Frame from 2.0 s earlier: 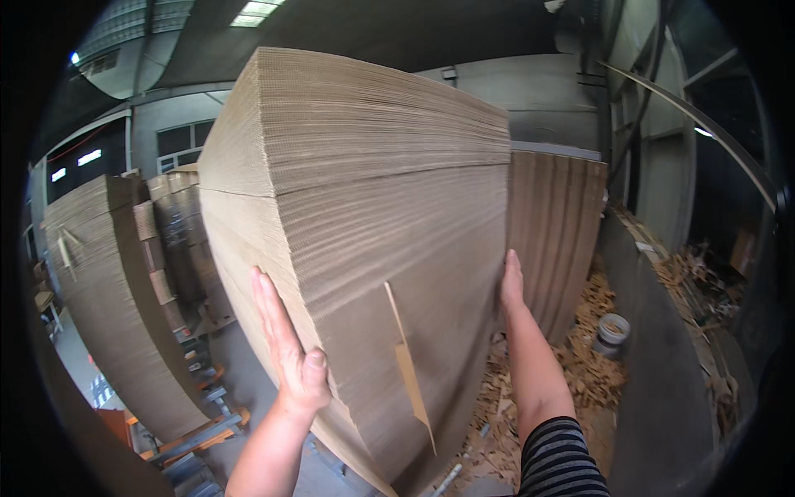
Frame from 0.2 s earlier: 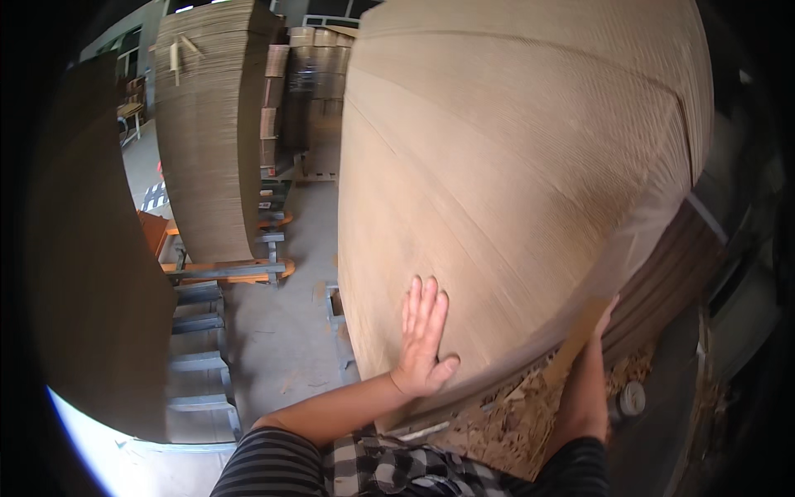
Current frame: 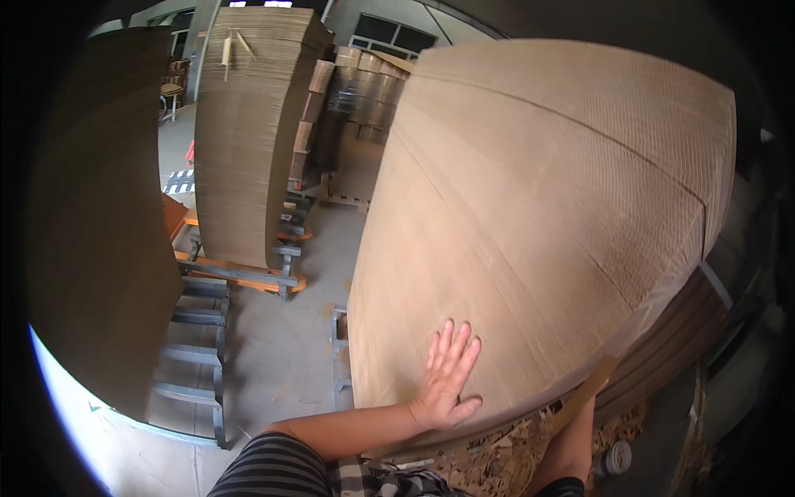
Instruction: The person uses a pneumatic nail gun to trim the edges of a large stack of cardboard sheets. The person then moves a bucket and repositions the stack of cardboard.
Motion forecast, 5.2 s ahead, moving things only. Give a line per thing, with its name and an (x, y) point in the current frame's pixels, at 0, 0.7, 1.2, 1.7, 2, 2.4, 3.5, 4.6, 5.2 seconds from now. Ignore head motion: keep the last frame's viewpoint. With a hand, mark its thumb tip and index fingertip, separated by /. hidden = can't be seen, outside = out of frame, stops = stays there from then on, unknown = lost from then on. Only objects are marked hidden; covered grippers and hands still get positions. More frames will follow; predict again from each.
tall stack of flat cardboard sheets: (528, 230) (507, 225) (482, 215) (476, 186) (478, 170) (447, 195) (448, 199) (444, 216) (450, 221)
left hand: (484, 397)/(477, 339) (472, 391)/(470, 336) (396, 230)/(383, 201) (393, 173)/(381, 154) (399, 139)/(386, 126) (414, 134)/(403, 120) (402, 147)/(400, 135) (393, 166)/(389, 152) (396, 173)/(391, 162)
right hand: (620, 358)/(605, 358) (619, 363)/(609, 359) (496, 392)/(565, 401) (519, 417)/(571, 435) (510, 470)/(544, 485) (534, 483)/(548, 492) (480, 438)/(500, 474) (480, 477)/outside (487, 488)/outside

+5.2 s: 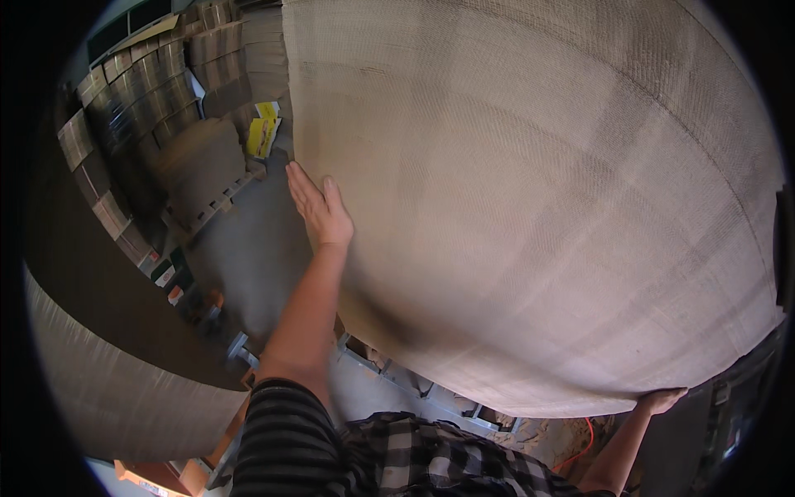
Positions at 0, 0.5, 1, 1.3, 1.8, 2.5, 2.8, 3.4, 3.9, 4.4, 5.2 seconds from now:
tall stack of flat cardboard sheets: (515, 211) (533, 229) (559, 265) (553, 265) (516, 255) (501, 215) (501, 192) (562, 145) (572, 177) (578, 183) (597, 259)
left hand: (328, 180)/(292, 166) (320, 181)/(289, 165) (301, 199)/(304, 192) (314, 206)/(301, 195) (317, 201)/(309, 194) (307, 234)/(313, 232) (308, 237)/(312, 233) (293, 201)/(285, 197) (248, 58)/(246, 63) (264, 59)/(251, 69) (512, 444)/(541, 428)
right hand: (684, 389)/(686, 385) (677, 396)/(674, 380) (652, 409)/(646, 396) (657, 404)/(648, 392) (656, 400)/(650, 395) (641, 401)/(633, 392) (638, 400)/(628, 392) (658, 403)/(655, 392) (753, 359)/(751, 344) (763, 335)/(749, 330) (613, 448)/(611, 444)

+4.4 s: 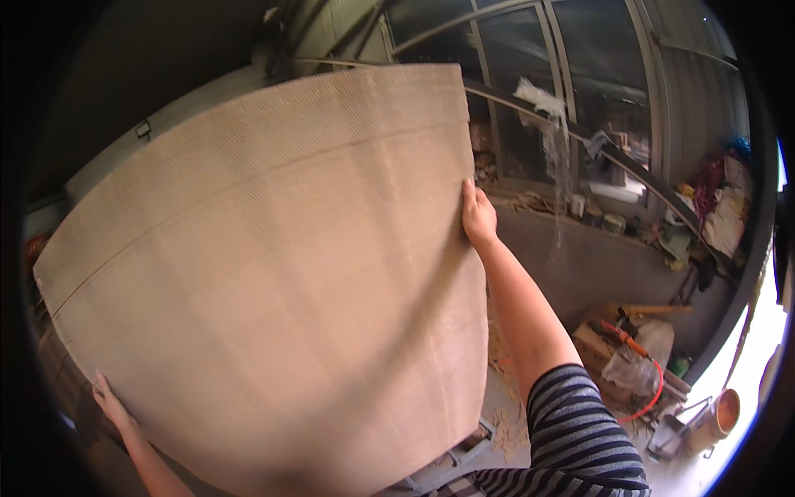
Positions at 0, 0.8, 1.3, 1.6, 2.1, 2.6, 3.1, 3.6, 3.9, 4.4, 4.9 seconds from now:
tall stack of flat cardboard sheets: (286, 286) (342, 306) stops
left hand: (97, 373)/(94, 382) (426, 438)/(424, 412) (549, 420)/(545, 409) (574, 368)/(573, 362) (534, 314)/(528, 309) (493, 305)/(481, 303) (430, 295)/(422, 294) (403, 263)/(396, 264) (396, 245)/(389, 245) (406, 255)/(397, 260) (397, 259)/(388, 264)
right hand: (469, 181)/(467, 192) (518, 345)/(518, 345) (650, 453)/(653, 457) (610, 382)/(609, 380) (616, 332)/(616, 335) (543, 290)/(542, 293) (476, 288)/(476, 292) (432, 278)/(430, 280) (428, 268)/(430, 273) (432, 254)/(432, 257) (396, 229)/(394, 231)

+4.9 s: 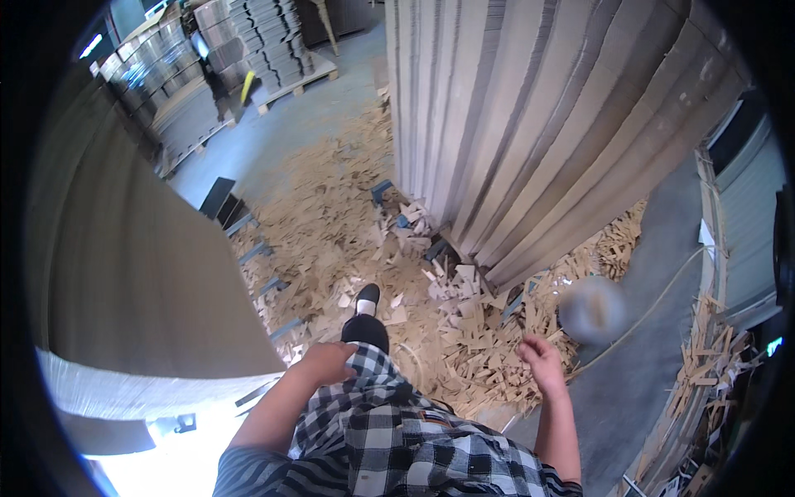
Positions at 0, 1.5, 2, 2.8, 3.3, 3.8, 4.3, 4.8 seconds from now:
left hand: (353, 371)/(354, 346) outside outside outside outside outside outside outside

